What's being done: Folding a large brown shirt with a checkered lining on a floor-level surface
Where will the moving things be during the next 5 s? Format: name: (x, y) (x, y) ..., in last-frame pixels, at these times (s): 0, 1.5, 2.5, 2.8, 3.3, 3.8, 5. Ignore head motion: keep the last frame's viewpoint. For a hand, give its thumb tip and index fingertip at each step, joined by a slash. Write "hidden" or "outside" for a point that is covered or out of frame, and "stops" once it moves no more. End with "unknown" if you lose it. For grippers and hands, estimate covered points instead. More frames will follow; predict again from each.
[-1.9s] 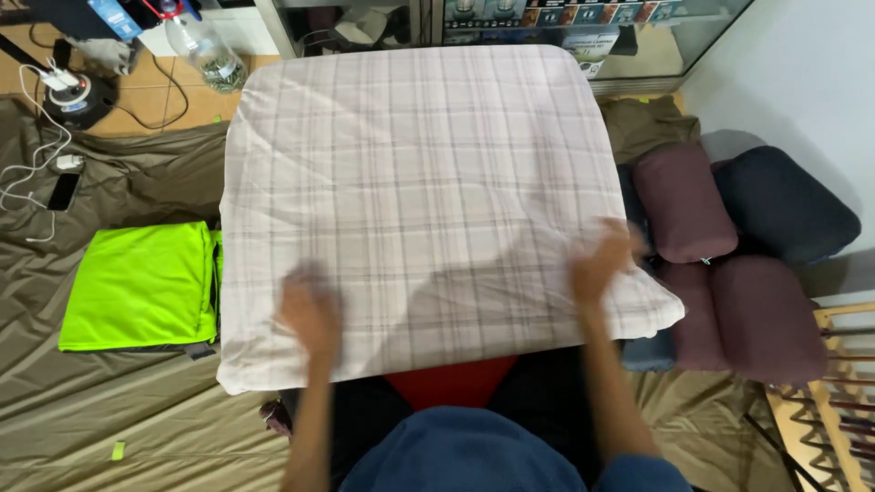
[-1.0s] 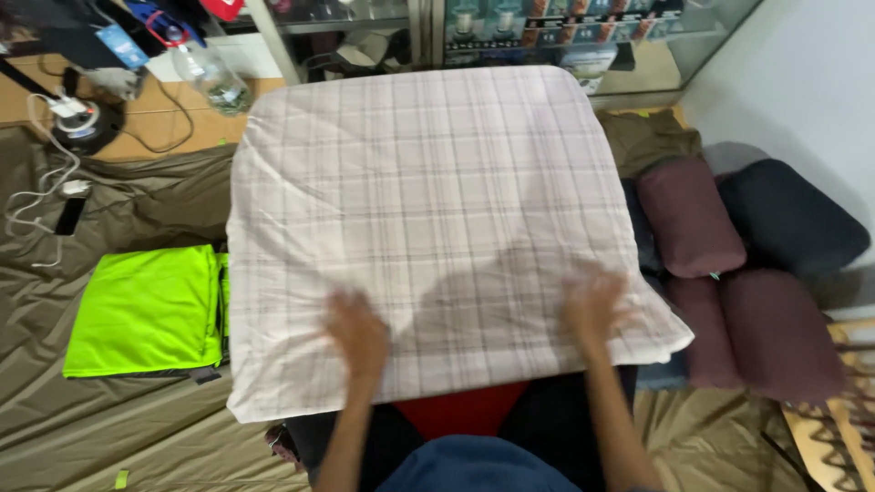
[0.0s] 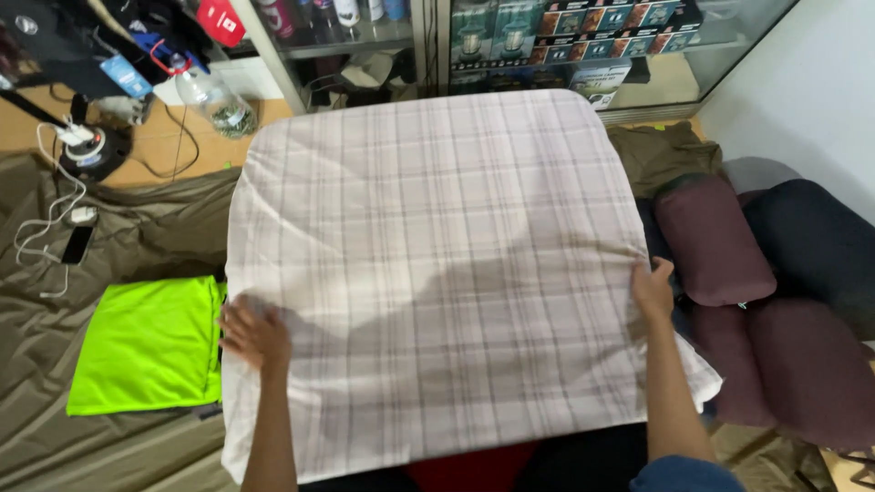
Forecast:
large brown cloth with checkered lining: (437, 280) (441, 281) (444, 283) (444, 284) (439, 275) (445, 278) (450, 310)
left hand: (269, 307)/(235, 302) (228, 334)/(225, 345) (281, 395)/(257, 384) (428, 354)/(423, 329) (334, 352)/(317, 333) (248, 362)/(226, 363) (193, 438)/(203, 450)
right hand: (637, 257)/(652, 257) (673, 292)/(676, 299) (682, 369)/(700, 359) (470, 356)/(476, 328) (577, 311)/(596, 298) (660, 284)/(656, 294) (742, 378)/(732, 374)

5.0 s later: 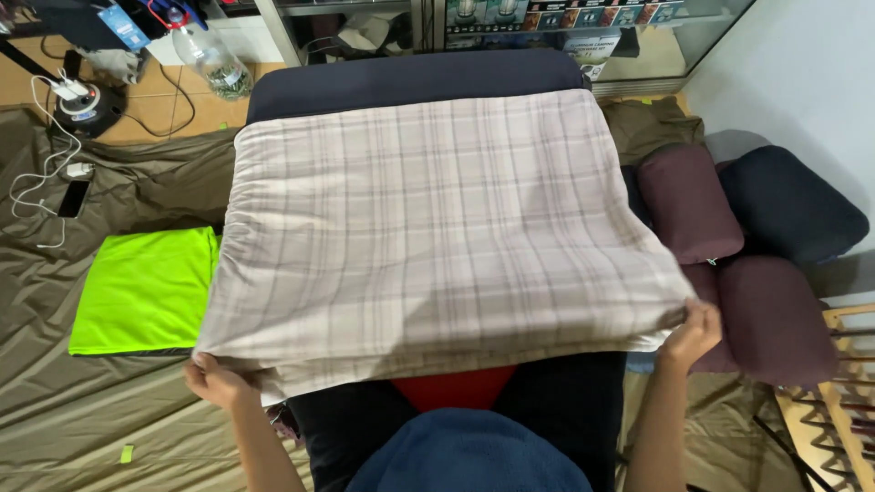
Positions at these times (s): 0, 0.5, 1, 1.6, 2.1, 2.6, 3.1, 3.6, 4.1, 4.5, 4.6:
large brown cloth with checkered lining: (437, 243) (434, 241) (432, 241) (432, 246) (440, 247) (445, 260) (438, 278) (442, 282) (437, 283) stops
left hand: (197, 355)/(207, 367) (360, 295)/(349, 282) (346, 290)/(330, 269) (238, 279)/(234, 294) (231, 278)/(224, 291) (168, 297)/(177, 300) (210, 350)/(186, 345) (401, 297)/(391, 271) (374, 288)/(356, 268) (392, 269)/(378, 247) (375, 267)/(358, 245)
right hand: (697, 306)/(688, 304) (545, 274)/(561, 263) (588, 273)/(609, 258) (627, 225)/(628, 238) (630, 228)/(640, 234) (695, 240)/(698, 249) (653, 297)/(664, 284) (456, 304)/(468, 273) (520, 258)/(544, 242) (501, 252)/(509, 230) (524, 246)/(534, 223)

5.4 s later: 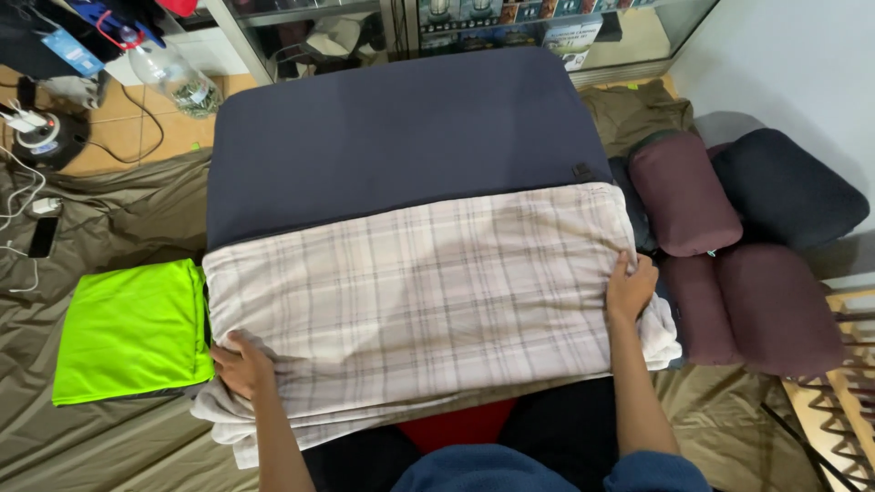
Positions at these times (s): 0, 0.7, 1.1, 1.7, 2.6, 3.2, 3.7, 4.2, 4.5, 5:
large brown cloth with checkered lining: (431, 312) (440, 343) (444, 346) (440, 350) (443, 366) (446, 367) (451, 362) (420, 228) (368, 59) (394, 118)
left hand: (230, 330)/(217, 344) (245, 373)/(201, 368) (293, 346)/(288, 308) (292, 317)/(289, 315) (246, 418)/(253, 379) (271, 433)/(254, 394) (260, 426)/(233, 398) (141, 280)/(118, 264) (58, 78)/(21, 33) (200, 184)/(202, 165)
right hand: (626, 253)/(633, 258) (643, 287)/(673, 270) (594, 297)/(585, 258) (593, 312)/(597, 305) (610, 321)/(609, 296) (634, 330)/(621, 298) (641, 334)/(641, 300) (664, 209)/(693, 202) (643, 85)/(671, 51) (576, 153)/(575, 147)

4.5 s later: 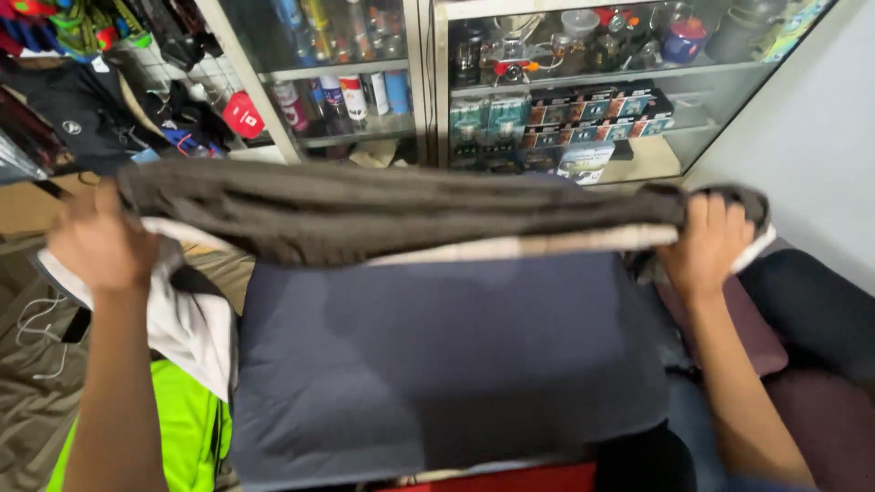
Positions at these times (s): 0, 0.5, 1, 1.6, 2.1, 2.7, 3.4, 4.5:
large brown cloth with checkered lining: (410, 216) (426, 247) (426, 259) (435, 322) (438, 337) (440, 345) (443, 372) (443, 371)
left hand: (135, 228)/(115, 196) (237, 304)/(242, 286) (209, 358)/(203, 336) outside/(215, 491) outside outside outside (240, 489)/outside
right hand: (669, 238)/(695, 213) (603, 283)/(602, 278) (644, 302)/(642, 286) (679, 408)/(676, 389) (679, 467)/(673, 432) (692, 470)/(682, 448) (617, 452)/(622, 431) (678, 415)/(675, 435)

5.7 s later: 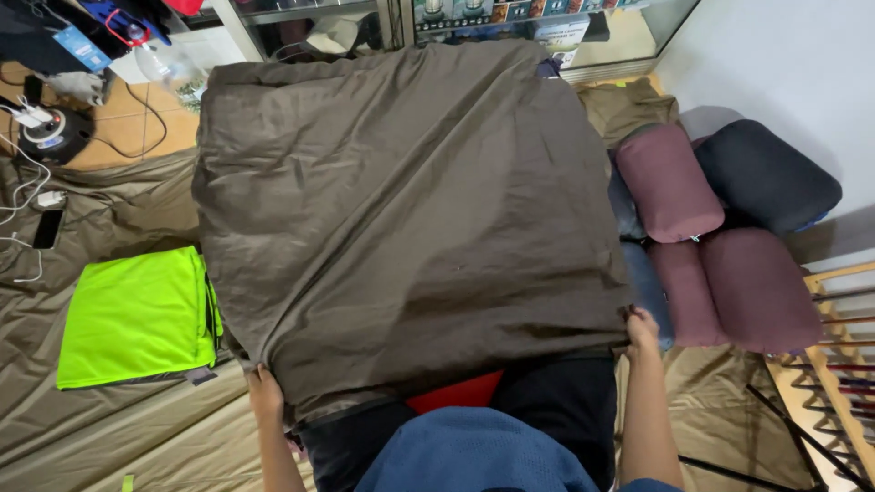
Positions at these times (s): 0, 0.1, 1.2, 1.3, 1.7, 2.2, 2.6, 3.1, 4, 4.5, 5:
left hand: (258, 365)/(257, 369) (259, 367)/(257, 368) (249, 329)/(238, 337) (252, 332)/(248, 340) (223, 345)/(223, 349) (228, 379)/(226, 398) (273, 346)/(264, 335) (352, 280)/(346, 262) (236, 312)/(229, 321) (223, 316)/(230, 333) (189, 333)/(181, 344)
right hand: (636, 308)/(637, 304) (658, 292)/(662, 296) (605, 240)/(615, 247) (602, 237)/(613, 249) (624, 242)/(628, 251) (689, 293)/(687, 317) (630, 286)/(653, 277) (481, 257)/(484, 236) (578, 170)/(588, 172) (604, 175)/(610, 198) (646, 171)/(660, 201)

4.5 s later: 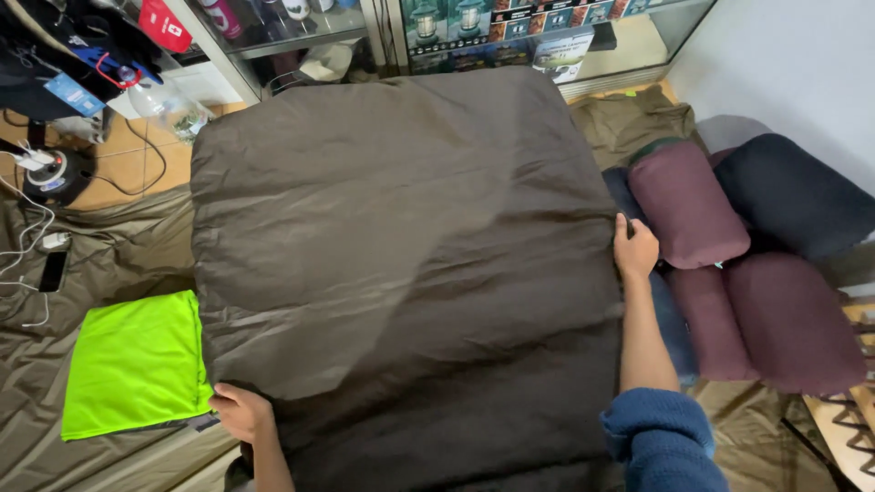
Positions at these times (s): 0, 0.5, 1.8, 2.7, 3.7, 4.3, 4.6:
large brown cloth with checkered lining: (413, 276) (416, 297) (410, 293) (409, 296) (412, 310) stops
left hand: (216, 386)/(226, 399) (179, 413)/(172, 421) (310, 336)/(290, 316) (218, 377)/(221, 395) (379, 331)/(375, 309) (258, 368)/(235, 356) (230, 382)/(229, 388)
right hand: (619, 214)/(626, 238) (666, 221)/(684, 254) (532, 285)/(539, 259) (625, 269)/(646, 278) (443, 328)/(440, 302) (570, 290)/(584, 272) (619, 283)/(638, 280)

